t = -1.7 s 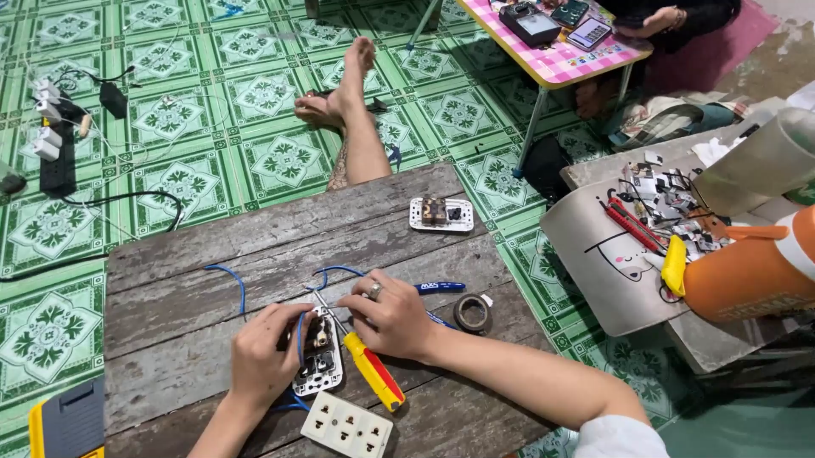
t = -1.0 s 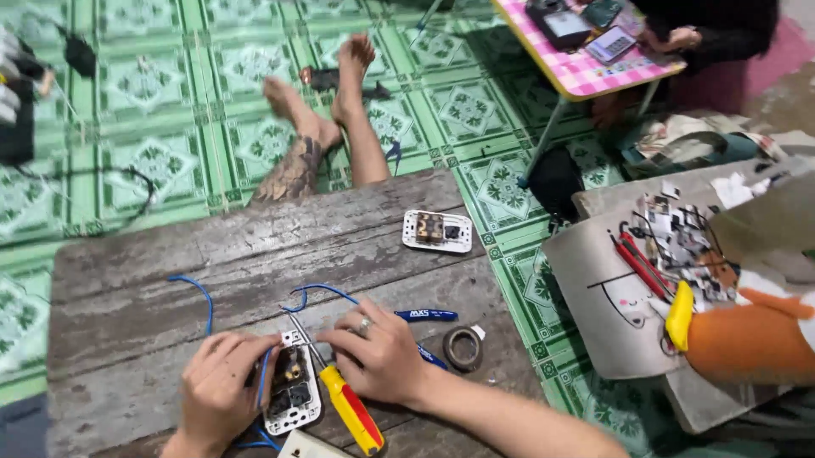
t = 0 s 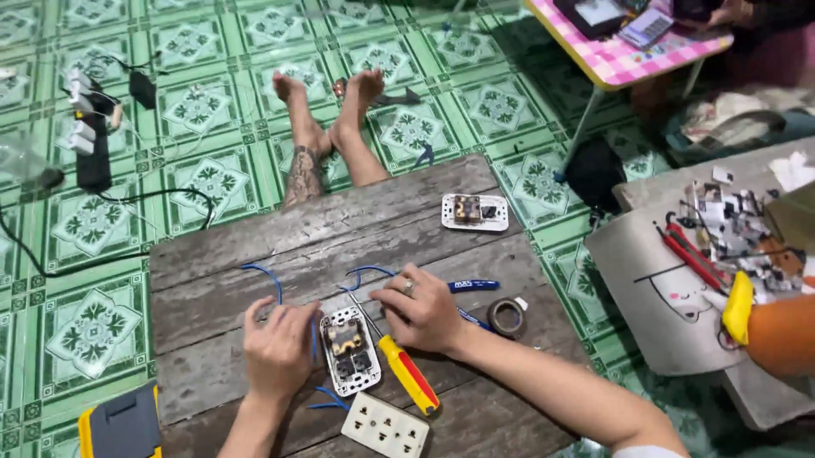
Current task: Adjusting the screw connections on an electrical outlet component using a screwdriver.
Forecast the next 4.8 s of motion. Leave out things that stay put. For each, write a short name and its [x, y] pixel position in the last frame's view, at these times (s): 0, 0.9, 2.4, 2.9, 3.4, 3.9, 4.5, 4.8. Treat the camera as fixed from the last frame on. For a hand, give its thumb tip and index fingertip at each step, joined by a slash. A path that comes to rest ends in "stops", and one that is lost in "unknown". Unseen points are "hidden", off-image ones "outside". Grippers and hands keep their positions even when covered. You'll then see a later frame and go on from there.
white outlet component with exposed dark terminals: [349, 350] [349, 350] [354, 346] [333, 301] [332, 302] [345, 318] stops
left hand: [320, 312]/[318, 304] [313, 325]/[317, 315] [346, 360]/[337, 334] [327, 327]/[315, 304] [325, 326]/[311, 298] [331, 335]/[327, 305] stops
right hand: [392, 303]/[374, 294] [390, 312]/[375, 305] [384, 313]/[367, 313] [402, 312]/[366, 304] [397, 315]/[372, 306] [389, 312]/[376, 310] [393, 304]/[374, 298] [392, 303]/[373, 302]

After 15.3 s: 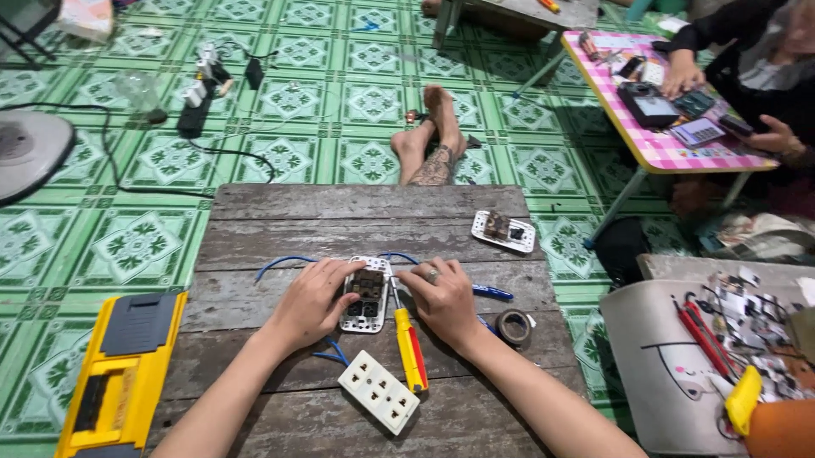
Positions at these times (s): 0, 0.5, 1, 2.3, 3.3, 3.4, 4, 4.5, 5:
left hand: [359, 295]/[365, 264] [358, 296]/[366, 267] [358, 293]/[365, 265] [358, 295]/[364, 265] [355, 291]/[359, 263] [354, 289]/[358, 262] [357, 290]/[360, 265] [360, 293]/[357, 268] [364, 298]/[336, 285]
right hand: [405, 277]/[396, 276] [405, 281]/[402, 279] [405, 282]/[401, 275] [405, 276]/[400, 279] [406, 282]/[405, 279] [405, 283]/[405, 280] [406, 286]/[406, 284] [408, 284]/[408, 282] [396, 295]/[398, 293]

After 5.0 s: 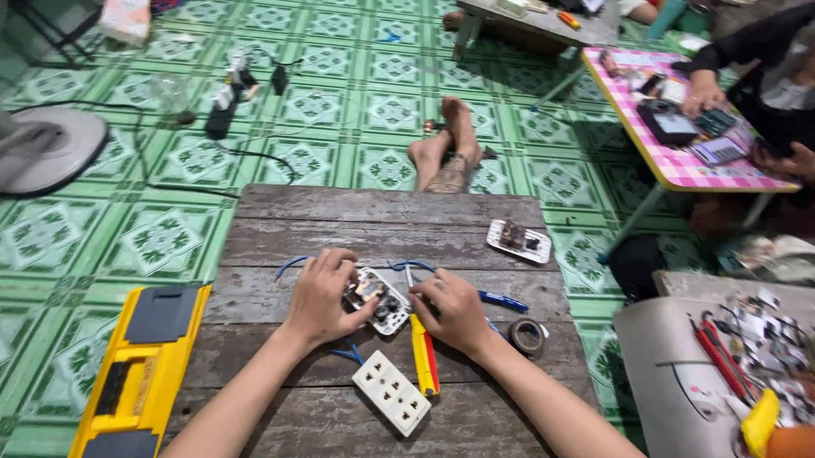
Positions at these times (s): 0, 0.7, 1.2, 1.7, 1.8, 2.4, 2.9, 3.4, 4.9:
left hand: [380, 300]/[353, 286] [386, 320]/[395, 290] [384, 312]/[386, 287] stops
right hand: [411, 298]/[413, 297] [426, 283]/[418, 268] [420, 299]/[412, 293] stops

